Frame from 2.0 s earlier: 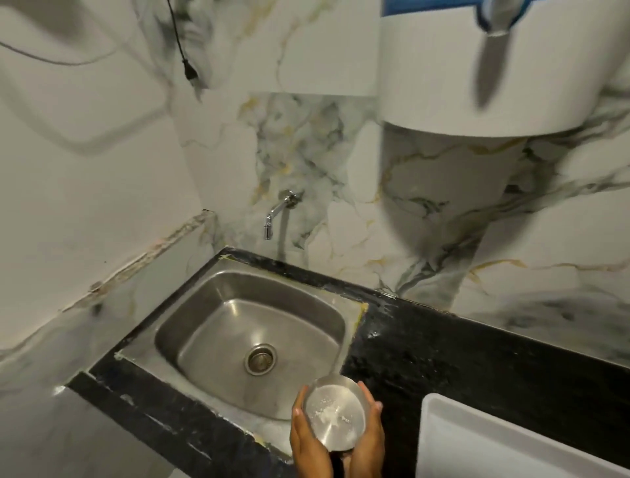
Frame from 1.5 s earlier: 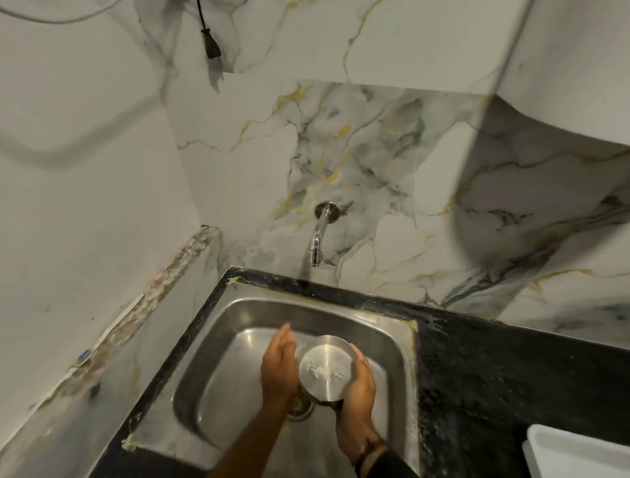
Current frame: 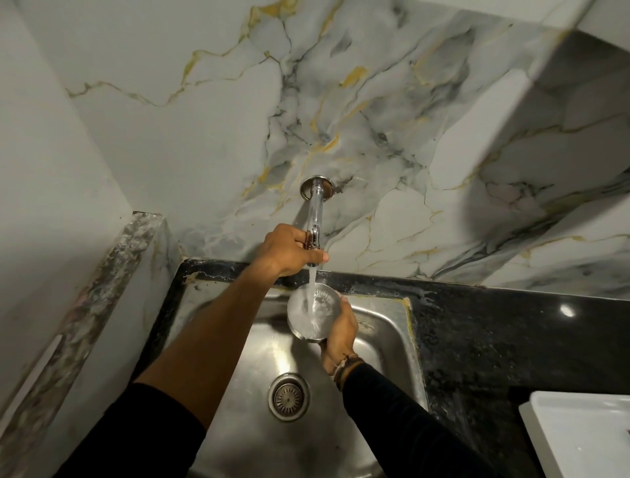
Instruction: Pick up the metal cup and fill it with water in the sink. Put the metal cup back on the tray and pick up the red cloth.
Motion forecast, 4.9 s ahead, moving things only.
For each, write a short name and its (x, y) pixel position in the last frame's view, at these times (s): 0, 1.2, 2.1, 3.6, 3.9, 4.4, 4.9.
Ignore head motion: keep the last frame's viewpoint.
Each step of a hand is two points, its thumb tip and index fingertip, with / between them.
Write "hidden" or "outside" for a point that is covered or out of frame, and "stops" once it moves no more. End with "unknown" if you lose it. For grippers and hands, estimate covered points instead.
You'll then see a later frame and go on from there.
round metal cup: (314, 311) (306, 327) (311, 333) outside outside outside outside
left hand: (330, 259)/(317, 252) (331, 260)/(316, 256) (336, 249)/(298, 252) (570, 467)/(545, 457) outside/(620, 470) (619, 475)/(624, 462) outside/(563, 459)
right hand: (338, 300)/(324, 298) (333, 312)/(322, 307) (341, 311)/(329, 301) (594, 454)/(561, 450) outside outside outside

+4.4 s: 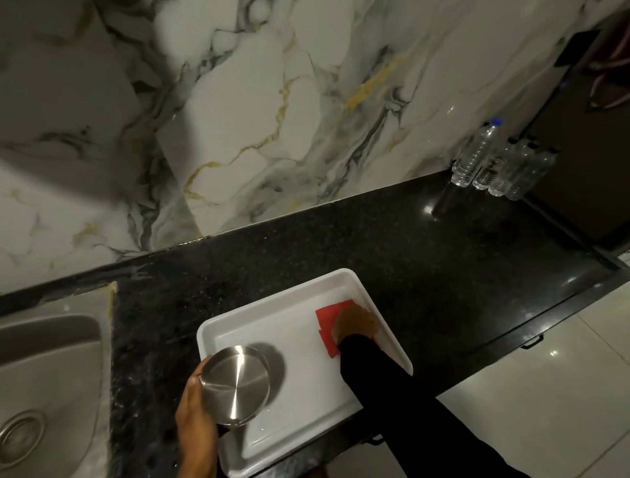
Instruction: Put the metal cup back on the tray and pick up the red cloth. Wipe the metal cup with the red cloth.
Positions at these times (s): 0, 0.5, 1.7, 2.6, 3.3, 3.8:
round metal cup: (235, 385) (161, 414) outside outside outside outside
red cloth: (340, 326) (284, 352) outside outside outside outside
left hand: (194, 374)/(214, 358) (103, 415)/(125, 389) outside outside outside outside
right hand: (337, 325)/(355, 313) (290, 346)/(298, 322) outside outside outside outside

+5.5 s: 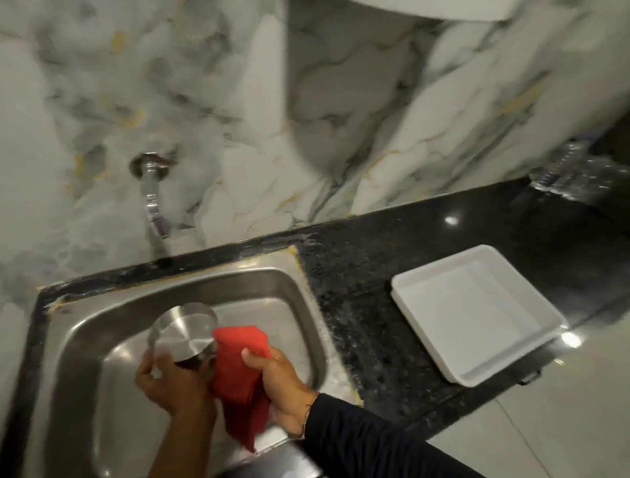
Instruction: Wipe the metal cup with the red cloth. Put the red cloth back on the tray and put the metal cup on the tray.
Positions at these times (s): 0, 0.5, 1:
round metal cup: (184, 335) (321, 345) (448, 319)
red cloth: (241, 379) (488, 312) (498, 287)
left hand: (163, 352)/(155, 347) (249, 340)/(247, 331) (431, 315)/(424, 308)
right hand: (242, 357)/(230, 348) (493, 294)/(484, 292) (505, 273)/(497, 264)

